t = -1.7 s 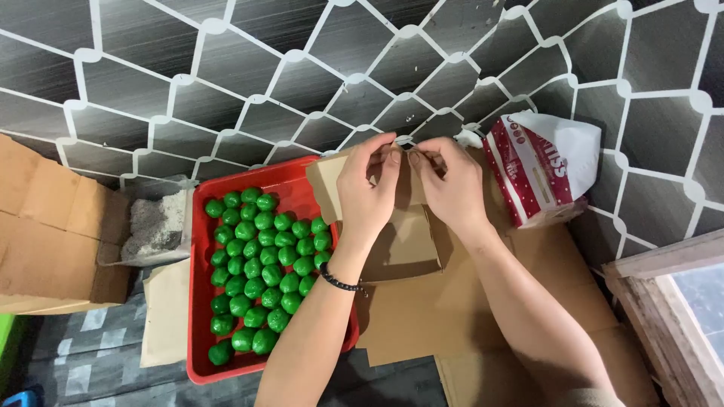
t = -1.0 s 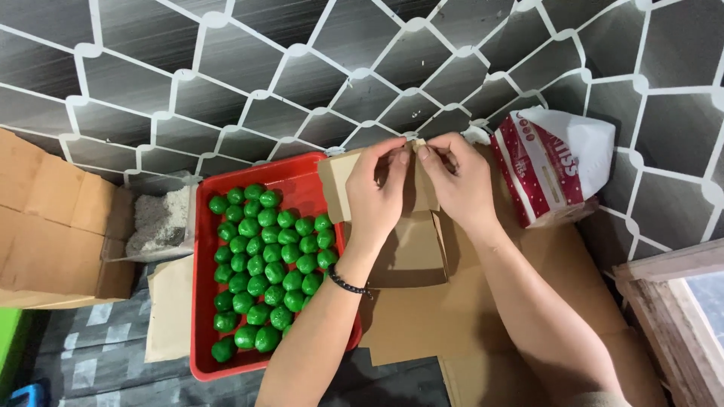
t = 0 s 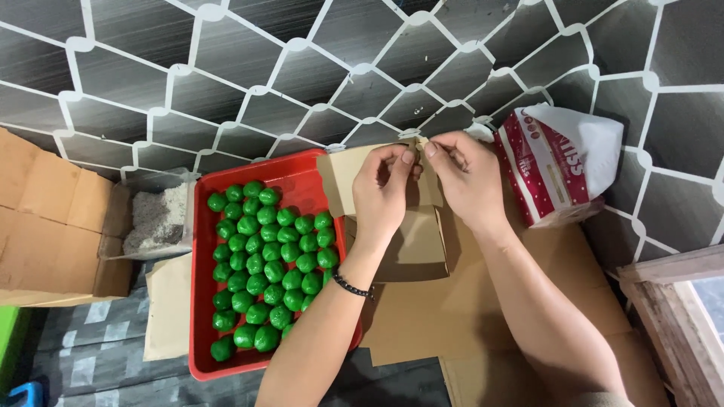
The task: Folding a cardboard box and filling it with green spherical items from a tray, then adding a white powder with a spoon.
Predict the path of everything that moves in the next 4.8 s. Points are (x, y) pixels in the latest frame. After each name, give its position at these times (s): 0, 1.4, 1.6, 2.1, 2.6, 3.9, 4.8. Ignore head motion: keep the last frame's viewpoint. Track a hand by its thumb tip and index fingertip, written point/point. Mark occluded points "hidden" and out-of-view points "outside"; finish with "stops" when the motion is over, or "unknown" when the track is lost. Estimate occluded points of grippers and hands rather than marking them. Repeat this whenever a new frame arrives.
right hand: (431, 143)/(427, 142) (427, 151)/(427, 143) (425, 150)/(428, 143) (428, 148)/(428, 143) (424, 151)/(424, 145) (417, 153)/(429, 146) (452, 136)/(456, 135)

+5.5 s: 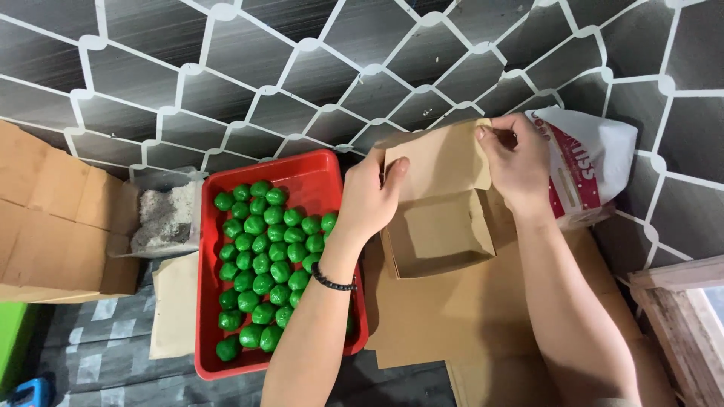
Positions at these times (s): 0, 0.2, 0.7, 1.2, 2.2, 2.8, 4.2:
brown cardboard clamshell box: (436, 197) (437, 195) (435, 188) (438, 187) (485, 190) (473, 182) (473, 171)
left hand: (405, 160)/(398, 157) (411, 158)/(400, 158) (370, 142)/(361, 118) (376, 146)/(365, 137) (424, 165)/(423, 150) (415, 154)/(407, 151) (409, 151)/(407, 148)
right hand: (483, 131)/(491, 127) (480, 131)/(490, 122) (492, 130)/(494, 98) (427, 169)/(430, 123) (447, 159)/(448, 140) (432, 156)/(435, 150) (430, 153)/(430, 150)

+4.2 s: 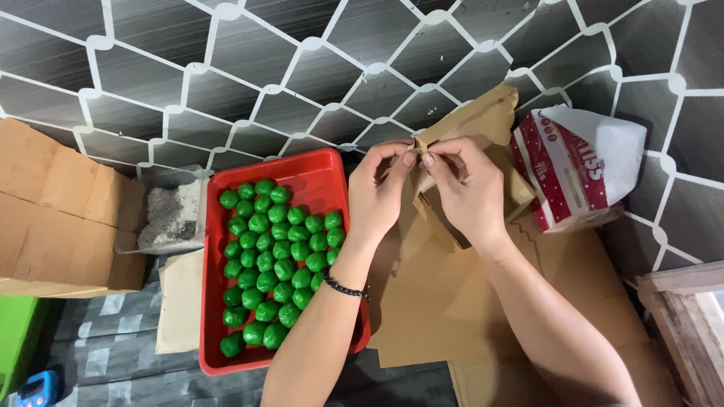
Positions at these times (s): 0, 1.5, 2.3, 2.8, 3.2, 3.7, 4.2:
brown cardboard clamshell box: (475, 172) (481, 179) (476, 178) (476, 178) (478, 184) stops
left hand: (410, 152)/(408, 149) (414, 152)/(413, 148) (412, 155)/(413, 152) (414, 155)/(416, 152) (419, 157)/(406, 152) (408, 161)/(403, 168) (406, 164)/(401, 171)
right hand: (432, 154)/(431, 151) (433, 153)/(428, 145) (435, 153)/(431, 145) (432, 152)/(429, 147) (428, 156)/(422, 153) (427, 158)/(425, 159) (423, 159)/(421, 161)

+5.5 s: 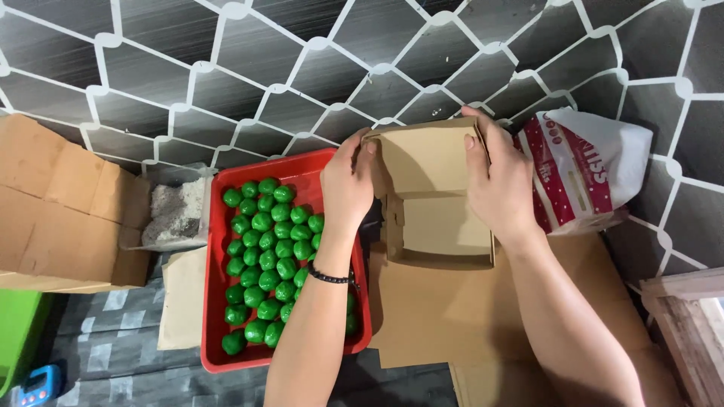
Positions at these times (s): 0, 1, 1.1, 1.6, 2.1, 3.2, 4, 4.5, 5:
brown cardboard clamshell box: (432, 194) (425, 194) (426, 193) (429, 194) (430, 195) (411, 199) stops
left hand: (369, 139)/(369, 131) (356, 144)/(360, 134) (361, 142)/(364, 128) (362, 143)/(368, 127) (370, 142)/(356, 119) (395, 153)/(405, 147) (421, 173)/(426, 169) (425, 172)/(425, 163) (423, 168)/(421, 160)
right hand: (475, 135)/(465, 104) (461, 147)/(455, 114) (462, 147)/(457, 114) (464, 146)/(460, 115) (470, 142)/(465, 105) (431, 173)/(433, 143) (452, 161)/(447, 159) (450, 160)/(443, 161) (436, 167)/(448, 156)

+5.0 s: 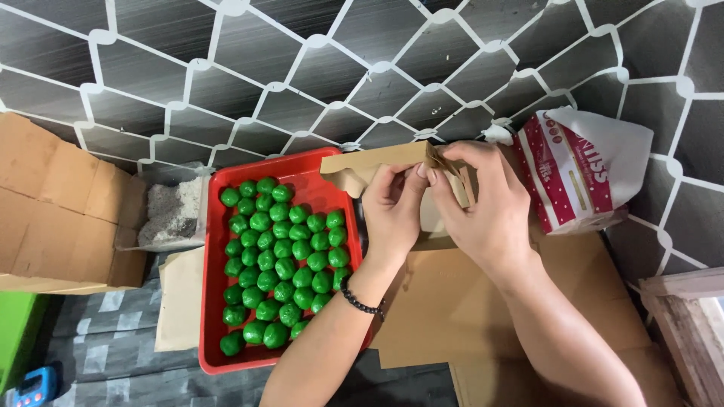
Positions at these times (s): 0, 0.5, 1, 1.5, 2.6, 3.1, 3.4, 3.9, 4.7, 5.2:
brown cardboard clamshell box: (413, 199) (408, 202) (402, 209) (403, 195) (449, 215) (452, 222) (450, 225) (453, 223) (442, 191) (452, 162)
left hand: (424, 167)/(422, 159) (431, 172)/(428, 170) (438, 170)/(438, 172) (451, 168)/(453, 166) (391, 153)/(395, 143) (404, 174)/(413, 160) (409, 174)/(420, 164) (410, 174)/(421, 163) (422, 176)/(364, 113) (402, 169)/(397, 152)
right hand: (437, 167)/(450, 156) (443, 161)/(454, 166) (450, 156)/(450, 154) (467, 143)/(462, 139) (477, 144)/(470, 128) (454, 151)/(453, 142) (457, 152)/(462, 150) (462, 153)/(467, 151) (509, 122)/(519, 159) (503, 125)/(552, 73)

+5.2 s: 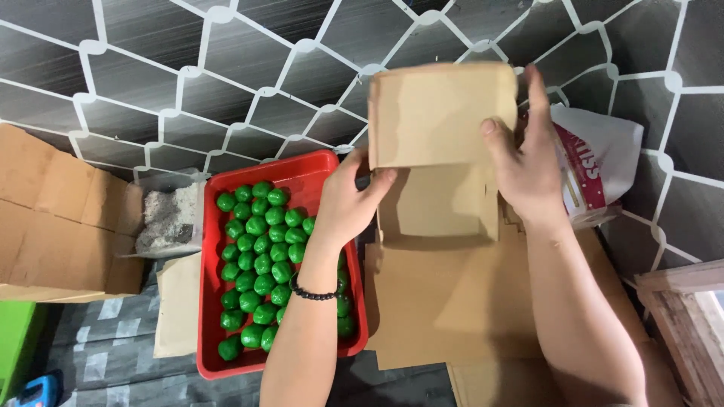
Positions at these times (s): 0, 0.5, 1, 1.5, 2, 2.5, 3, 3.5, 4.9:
brown cardboard clamshell box: (438, 162) (427, 172) (429, 194) (428, 196) (428, 191) (425, 200) stops
beige paper liner sheet: (178, 306) (178, 306) (178, 306) (178, 306) (178, 306) (178, 306) (178, 306) (178, 306) (296, 181)
left hand: (392, 169)/(387, 153) (372, 163)/(374, 122) (385, 173)/(389, 169) (391, 191)/(367, 161) (394, 186)/(378, 167) (373, 165)/(363, 150) (381, 153)/(403, 122) (170, 255)/(168, 251) (282, 217)/(274, 216)
right hand: (490, 123)/(537, 71) (439, 181)/(438, 150) (465, 165)/(455, 161) (462, 187)/(475, 134) (461, 172)/(464, 131) (458, 171)/(467, 124) (384, 209)/(390, 154) (474, 171)/(466, 157) (397, 220)/(370, 190)

